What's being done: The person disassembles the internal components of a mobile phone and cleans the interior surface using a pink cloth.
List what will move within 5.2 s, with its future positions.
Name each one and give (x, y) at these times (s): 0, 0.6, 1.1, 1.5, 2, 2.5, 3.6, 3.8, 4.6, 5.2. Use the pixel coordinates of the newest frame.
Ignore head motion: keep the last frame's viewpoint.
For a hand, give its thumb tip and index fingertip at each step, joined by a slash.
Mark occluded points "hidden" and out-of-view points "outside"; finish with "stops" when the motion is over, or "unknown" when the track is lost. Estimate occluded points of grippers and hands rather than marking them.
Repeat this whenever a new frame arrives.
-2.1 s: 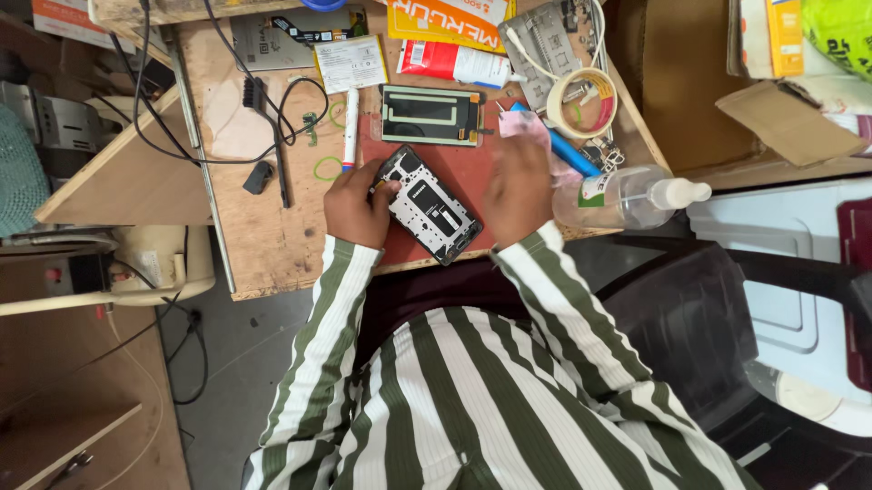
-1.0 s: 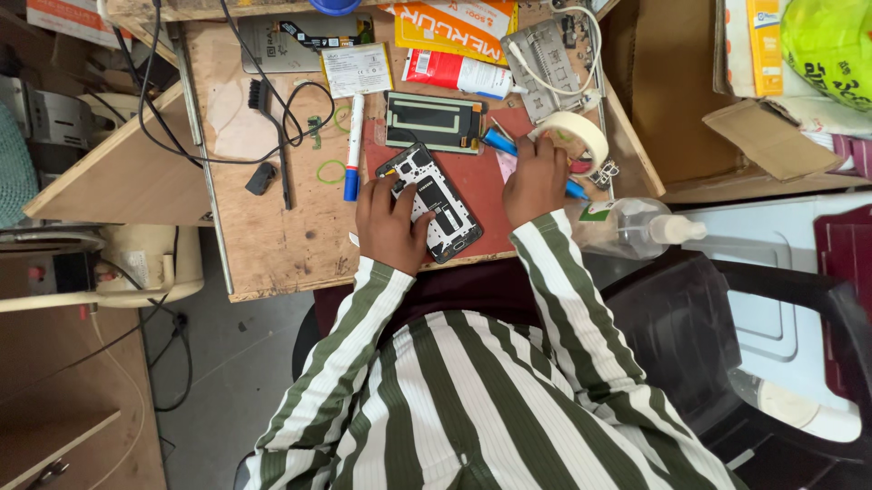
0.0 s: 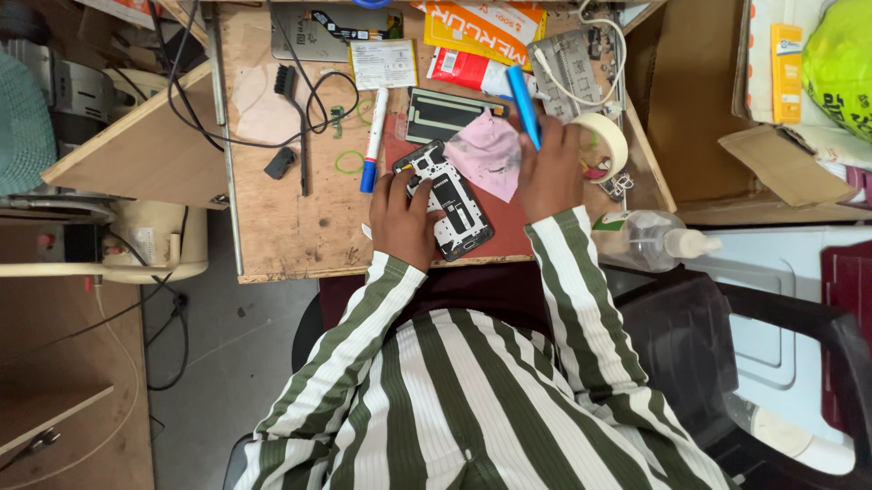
opened black smartphone body: (443, 200) (439, 202) (437, 204) (437, 205) (437, 207) (442, 218) (440, 194) (441, 194) (444, 197) (452, 187)
blue electric screwdriver: (525, 109) (488, 187) (474, 175) (481, 158) (496, 169) (541, 146) (550, 138) stops
left hand: (439, 213)/(429, 182) (430, 220)/(423, 185) (431, 221)/(425, 188) (427, 219)/(423, 187) (428, 222)/(422, 187) (447, 190)/(419, 143) (431, 191)/(432, 184) (429, 190)/(430, 187) (422, 187)/(433, 176) (427, 169)/(432, 158)
right hand: (523, 143)/(542, 121) (504, 239)/(504, 197) (486, 226)/(487, 186) (492, 213)/(497, 175) (504, 218)/(502, 173) (520, 192)/(537, 143) (451, 197)/(451, 180) (449, 196)/(451, 183) (444, 185)/(447, 178) (457, 164)/(454, 161)

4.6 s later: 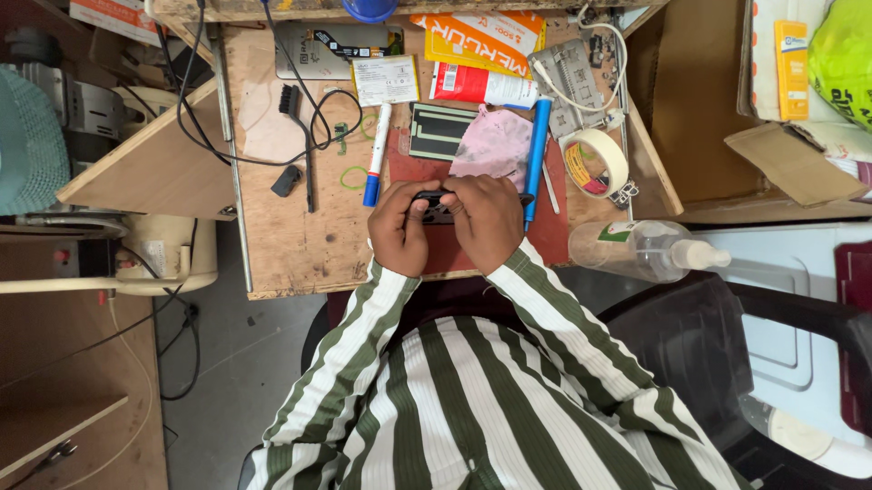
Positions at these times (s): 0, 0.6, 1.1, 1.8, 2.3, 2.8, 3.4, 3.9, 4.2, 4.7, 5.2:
opened black smartphone body: (443, 206) (451, 195) (444, 199) (445, 203) (447, 197) (448, 199) (471, 198) (552, 446) hidden hidden hidden
left hand: (420, 197)/(431, 186) (424, 178)/(429, 168) (414, 184)/(414, 183) (416, 183)/(408, 171) (402, 185)/(398, 173) (408, 192)/(400, 179) (425, 200)/(409, 189) (515, 405)/(503, 384) (547, 420)/(542, 397) (582, 476)/(580, 450) (566, 466)/(561, 437)
right hand: (442, 194)/(445, 186) (455, 172)/(452, 170) (466, 195)/(470, 183) (483, 180)/(482, 162) (509, 204)/(487, 170) (508, 217)/(487, 169) (515, 200)/(520, 179) (735, 425)/(673, 401) (751, 477)/(729, 471) (722, 455)/(703, 450) (691, 428)/(702, 428)

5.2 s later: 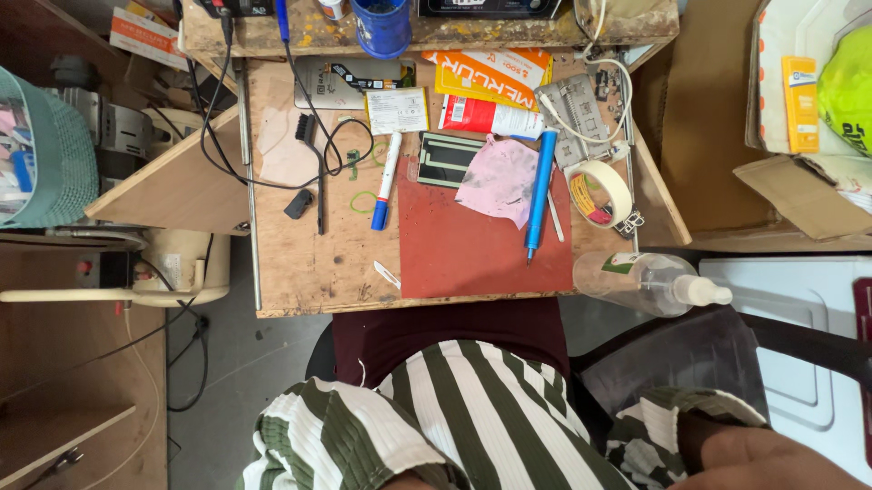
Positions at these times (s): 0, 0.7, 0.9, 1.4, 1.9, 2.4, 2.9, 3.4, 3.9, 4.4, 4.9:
opened black smartphone body: hidden (555, 282) (545, 273) (516, 249) (486, 242) (469, 225) (460, 233) (460, 241) (457, 243) (457, 242) (453, 232)
left hand: (546, 488)/(538, 459) (484, 295)/(475, 249) (473, 280)/(475, 242) (471, 268)/(480, 239) (480, 253)/(461, 236) (428, 206)/(437, 190) (420, 209)/(441, 210) (451, 233)/(443, 223) (444, 228)/(438, 218) (422, 206)/(425, 202) (466, 228)/(438, 194)
right hand: (699, 461)/(711, 461) (591, 285)/(610, 273) (582, 281)/(605, 270) (548, 253)/(608, 209) (499, 237)/(497, 215) (507, 194)/(506, 190) (470, 214)/(468, 194) (469, 238)/(475, 226) (490, 224)/(464, 206) (486, 230)/(470, 213) (476, 239)/(477, 218)

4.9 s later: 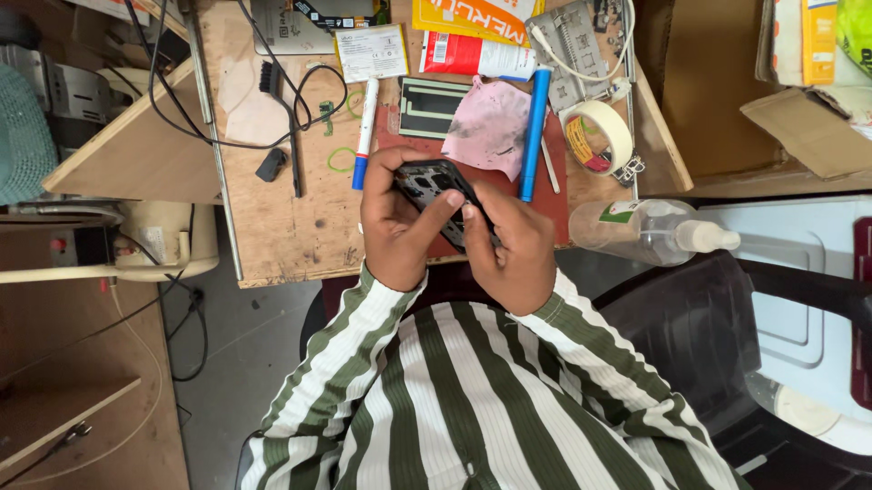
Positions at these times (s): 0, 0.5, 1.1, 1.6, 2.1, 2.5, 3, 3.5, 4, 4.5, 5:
opened black smartphone body: (441, 200) (430, 197) (437, 217) (436, 192) (477, 195) (480, 202) (461, 192) (453, 185) (470, 176) (460, 178) (459, 183)
left hand: (456, 195)/(423, 158) (446, 201)/(404, 182) (456, 220)/(411, 230) (453, 192)/(419, 167) (452, 204)/(443, 190) (449, 205)/(435, 200) (448, 184)/(453, 173) (394, 181)/(411, 172) (460, 184)/(461, 159) (430, 175)/(431, 169) (437, 171)/(440, 166)
right hand: (468, 207)/(467, 184) (462, 202)/(462, 183) (478, 191)/(474, 193) (466, 179)/(464, 168) (482, 206)/(472, 185) (472, 203)/(467, 191) (448, 190)/(456, 179) (480, 181)/(493, 146) (485, 180)/(486, 166) (486, 175)/(475, 151) (490, 157)/(486, 155)

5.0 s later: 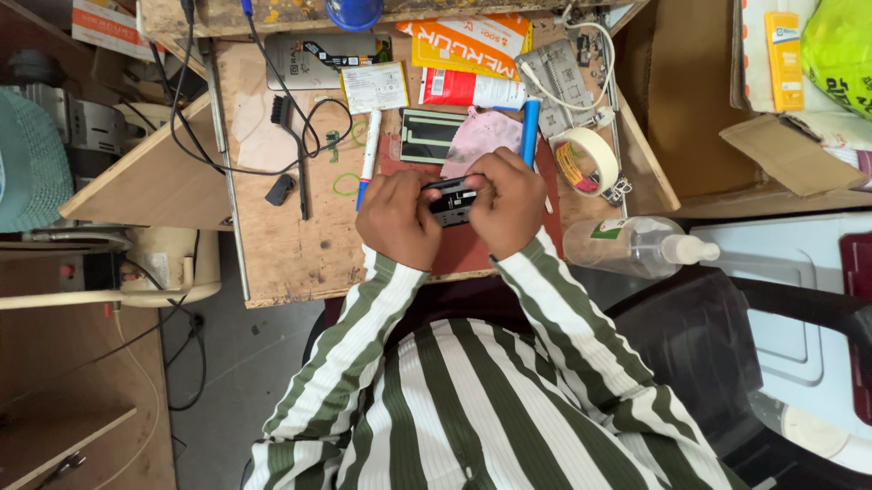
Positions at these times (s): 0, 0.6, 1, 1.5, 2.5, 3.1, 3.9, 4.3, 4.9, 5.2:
opened black smartphone body: (450, 201) (449, 160) (450, 150) (448, 155) (424, 188) (433, 219) (444, 223) stops
blue electric screwdriver: (529, 142) (529, 142) (529, 142) (529, 142) (529, 142) (508, 150) (569, 135) (561, 152) (536, 228) (531, 233)
left hand: (429, 190)/(431, 185) (407, 197)/(413, 170) (441, 208)/(432, 159) (432, 207)/(426, 155) (404, 225)/(398, 174) (411, 245)/(408, 211) (390, 185)/(386, 186) (405, 188)/(403, 184) (432, 196)/(443, 192) (432, 197)/(443, 192)
right hand: (478, 177)/(474, 175) (515, 164)/(493, 161) (517, 175)/(495, 160) (518, 186)/(494, 164) (473, 218)/(465, 210) (511, 182)/(533, 173) (544, 170)/(564, 150) (540, 177)/(575, 133) (512, 225)/(572, 213) (510, 228)/(567, 219)

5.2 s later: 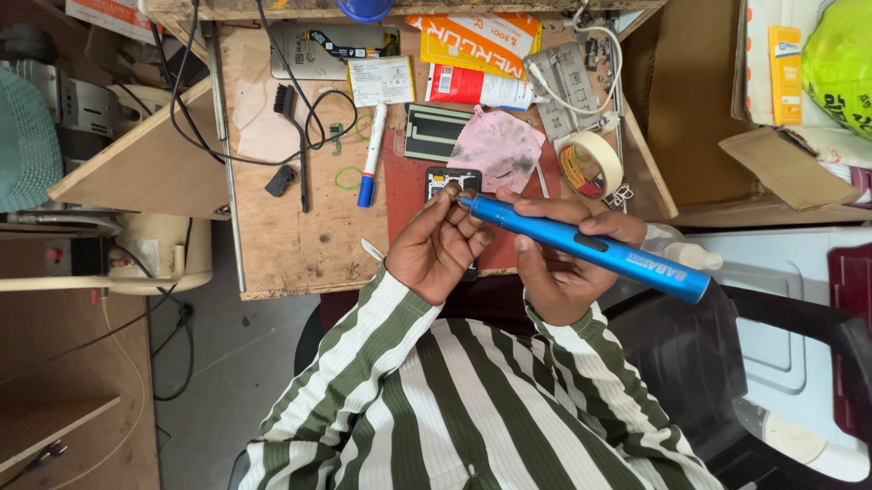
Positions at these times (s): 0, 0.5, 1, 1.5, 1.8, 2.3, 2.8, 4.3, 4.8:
blue electric screwdriver: (586, 246) (588, 247) (621, 196) (558, 147) (550, 147) (544, 150) (539, 152) (533, 161) (534, 162)
left hand: (441, 198)/(452, 193) (442, 198)/(453, 194) (442, 213)/(444, 210) (480, 250)/(473, 208) (480, 249)/(473, 208) (482, 250)/(474, 209) (482, 249)/(473, 208) (482, 248)/(472, 207) (476, 230)/(466, 194)
right hand: (523, 232)/(582, 226) (523, 232)/(584, 225) (558, 196)/(629, 172) (512, 161)/(552, 133) (509, 161)/(541, 134) (505, 163)/(535, 138) (502, 165)/(532, 139) (498, 172)/(523, 149) (499, 171)/(524, 147)

